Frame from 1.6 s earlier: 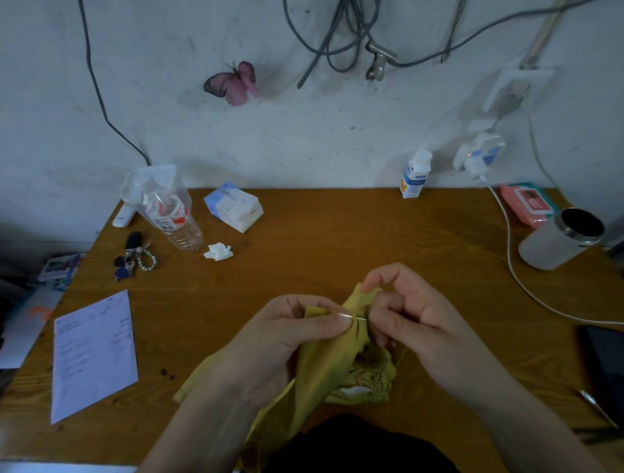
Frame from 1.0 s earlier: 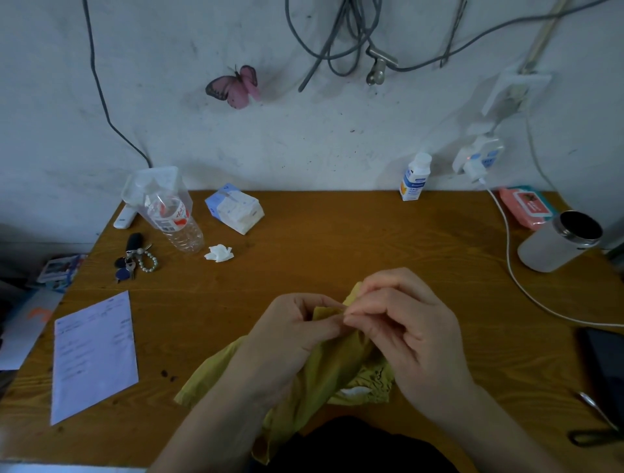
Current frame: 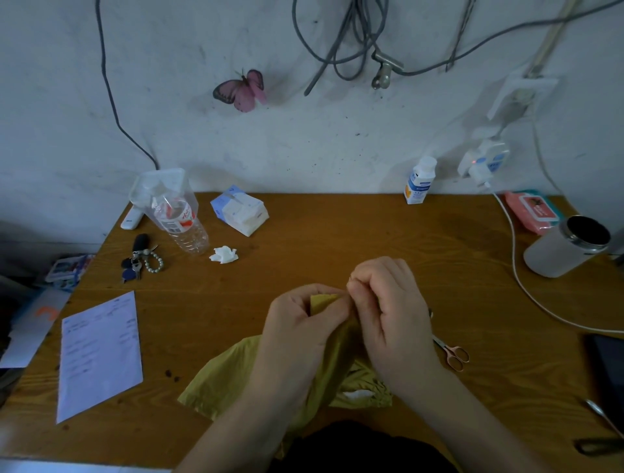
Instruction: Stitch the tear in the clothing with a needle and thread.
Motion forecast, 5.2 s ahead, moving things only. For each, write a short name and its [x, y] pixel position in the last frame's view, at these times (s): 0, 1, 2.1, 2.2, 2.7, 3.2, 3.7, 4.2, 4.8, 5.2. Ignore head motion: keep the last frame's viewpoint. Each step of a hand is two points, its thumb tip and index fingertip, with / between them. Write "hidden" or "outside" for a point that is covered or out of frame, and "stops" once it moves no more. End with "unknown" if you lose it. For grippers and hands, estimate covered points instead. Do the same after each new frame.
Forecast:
mustard yellow shorts: [331, 369] [321, 349] [316, 343] [316, 343] [315, 342] [321, 351] [323, 351] [325, 353] [329, 357] [341, 362]
sewing needle with dark thread: hidden [434, 241] [501, 274] [505, 274] [486, 270] [337, 285] [339, 283] [342, 291] [350, 291] [351, 287]
left hand: [349, 296]/[362, 304] [316, 287]/[329, 283] [288, 272]/[297, 267] [286, 270]/[294, 266] [289, 272]/[298, 266] [319, 285]/[327, 281] [322, 290]/[336, 285] [330, 294]/[343, 292] [334, 292]/[340, 294] [354, 295]/[364, 290]
right hand: [357, 273]/[348, 285] [434, 251]/[425, 258] [502, 280]/[497, 281] [505, 281]/[501, 282] [488, 275]/[482, 278] [349, 285]/[337, 292] [345, 281]/[333, 285] [346, 288]/[334, 275] [351, 288]/[350, 298] [351, 287]/[346, 294]

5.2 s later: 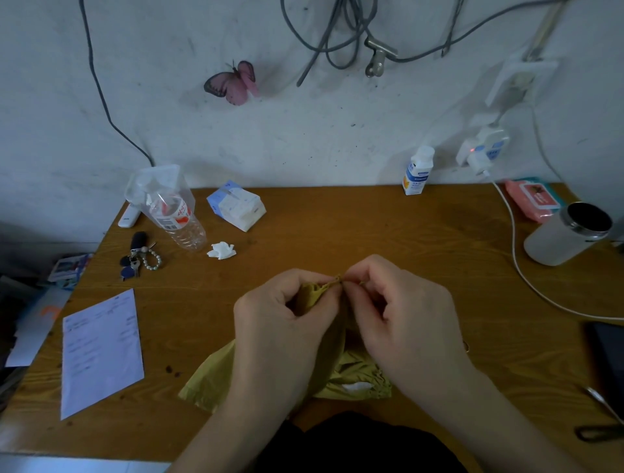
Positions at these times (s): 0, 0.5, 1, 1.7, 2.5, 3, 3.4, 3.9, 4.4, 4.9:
mustard yellow shorts: [331, 356] [326, 354] [327, 358] [329, 358] [329, 360] [329, 359] [330, 363] [328, 363] [328, 360] [317, 350]
sewing needle with dark thread: [342, 280] [347, 286] [358, 299] [363, 307] [357, 301] [338, 297] hidden hidden hidden [393, 218]
left hand: [344, 288]/[354, 283] [332, 284]/[338, 287] [349, 309]/[354, 306] [363, 311]/[361, 310] [351, 308]/[359, 310] [354, 309]/[362, 313] [355, 304]/[362, 315] [360, 305]/[357, 320] [355, 293]/[353, 307] [317, 281]/[330, 285]
right hand: [342, 280]/[338, 288] [347, 287]/[337, 296] [358, 307]/[351, 314] [365, 311]/[364, 320] [364, 300]/[358, 291] [342, 288]/[341, 294] [346, 281]/[343, 294] [352, 276]/[345, 290] [353, 267]/[340, 282] [373, 231]/[359, 246]

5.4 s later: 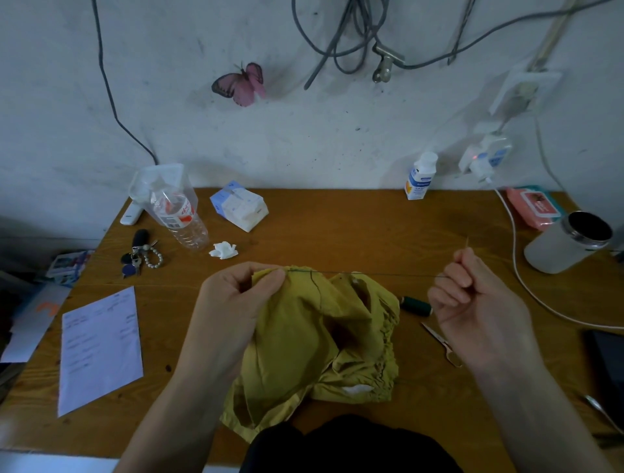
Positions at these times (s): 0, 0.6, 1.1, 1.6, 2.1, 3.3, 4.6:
mustard yellow shorts: [312, 343] [306, 338] [314, 344] [320, 352] [319, 352] [326, 351] [332, 363]
sewing needle with dark thread: [467, 244] [506, 255] [363, 263] [334, 286] [338, 294] [348, 288] [356, 314]
left hand: [283, 269]/[298, 274] [269, 258]/[285, 263] [305, 283]/[317, 276] [320, 290]/[335, 287] [324, 286]/[339, 284] [339, 293]/[341, 288] [357, 322]/[366, 321]
right hand: [466, 252]/[457, 254] [505, 262]/[497, 263] [369, 273]/[362, 279] [337, 288]/[327, 290] [337, 292]/[316, 259] [351, 290]/[333, 292] [351, 316]/[366, 326]

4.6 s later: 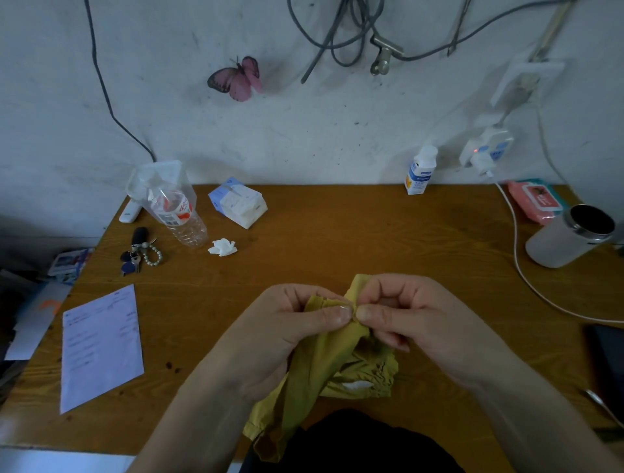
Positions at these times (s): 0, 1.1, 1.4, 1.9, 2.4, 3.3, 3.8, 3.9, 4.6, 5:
mustard yellow shorts: [327, 361] [327, 360] [328, 362] [330, 357] [310, 340] [302, 339] [308, 340] [310, 340] [317, 353] [317, 352]
sewing needle with dark thread: [351, 311] [338, 299] [341, 294] [374, 223] [450, 225] [502, 247] [468, 231] [464, 225] [336, 290] [337, 290]
left hand: [353, 319]/[362, 318] [352, 310]/[357, 311] [354, 308]/[362, 313] [347, 312]/[358, 311] [290, 284]/[306, 282] [266, 272]/[278, 266] [286, 278]/[302, 270] [293, 281]/[308, 274] [322, 292]/[341, 291] [328, 287]/[345, 290]
right hand: [346, 314]/[361, 324] [345, 291]/[338, 290] [350, 277]/[342, 287] [358, 232]/[343, 249] [447, 236]/[439, 245] [500, 251]/[490, 256] [465, 244]/[455, 249] [459, 242]/[446, 246] [344, 290]/[329, 292] [344, 292]/[331, 294]

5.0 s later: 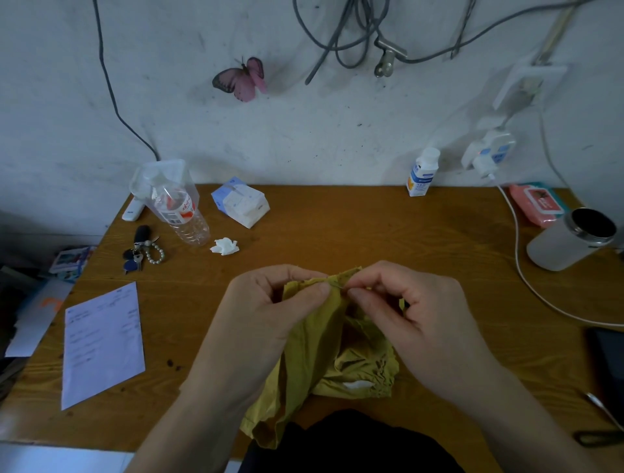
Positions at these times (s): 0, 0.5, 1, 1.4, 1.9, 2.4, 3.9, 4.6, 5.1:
mustard yellow shorts: [322, 348] [327, 351] [323, 348] [322, 347] [325, 347] [338, 353] stops
sewing needle with dark thread: [341, 288] [349, 296] [363, 290] [365, 287] [362, 287] [359, 288] [375, 306] [369, 297] [364, 294]
left hand: [333, 285]/[349, 288] [339, 292]/[353, 295] [323, 285]/[334, 261] [327, 283]/[325, 268] [336, 297]/[339, 264] [350, 293]/[357, 291] [367, 313]/[377, 316] [366, 310]/[376, 311] [372, 310]/[379, 317]
right hand: [349, 289]/[335, 292] [350, 295]/[335, 304] [361, 293]/[351, 297] [366, 292]/[352, 294] [363, 292]/[347, 295] [357, 293]/[348, 299] [376, 308]/[380, 327] [370, 289]/[361, 286] [369, 279]/[361, 288]

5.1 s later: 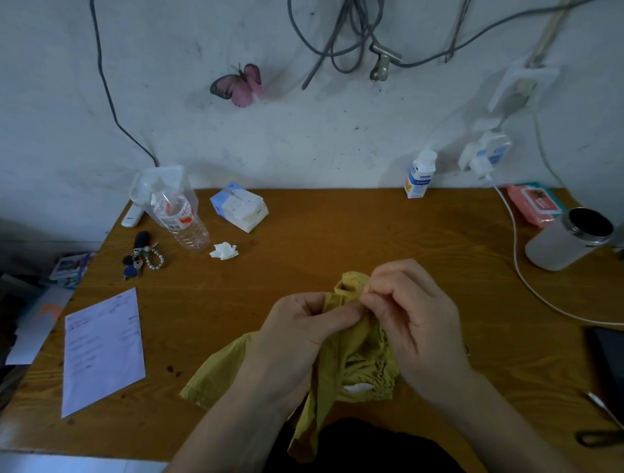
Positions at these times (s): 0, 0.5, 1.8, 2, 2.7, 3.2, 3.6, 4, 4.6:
mustard yellow shorts: [336, 361] [337, 361] [312, 336] [309, 336] [318, 345] [322, 348] [323, 350] [325, 353] [333, 353]
sewing needle with dark thread: [361, 297] hidden [482, 241] [491, 245] [353, 270] [337, 282] [339, 287] [346, 291] [350, 286]
left hand: [368, 313]/[376, 320] [365, 295]/[375, 304] [282, 265]/[296, 263] [276, 260]/[288, 259] [308, 276]/[329, 277] [319, 283]/[339, 287] [326, 283]/[342, 284] [342, 292]/[351, 289] [338, 286]/[351, 292]
right hand: [366, 282]/[358, 291] [367, 271]/[356, 280] [480, 253]/[470, 259] [488, 254]/[480, 260] [359, 275]/[349, 281] [344, 283]/[332, 284] [345, 286]/[331, 273] [346, 290]/[339, 301] [348, 289]/[345, 296]

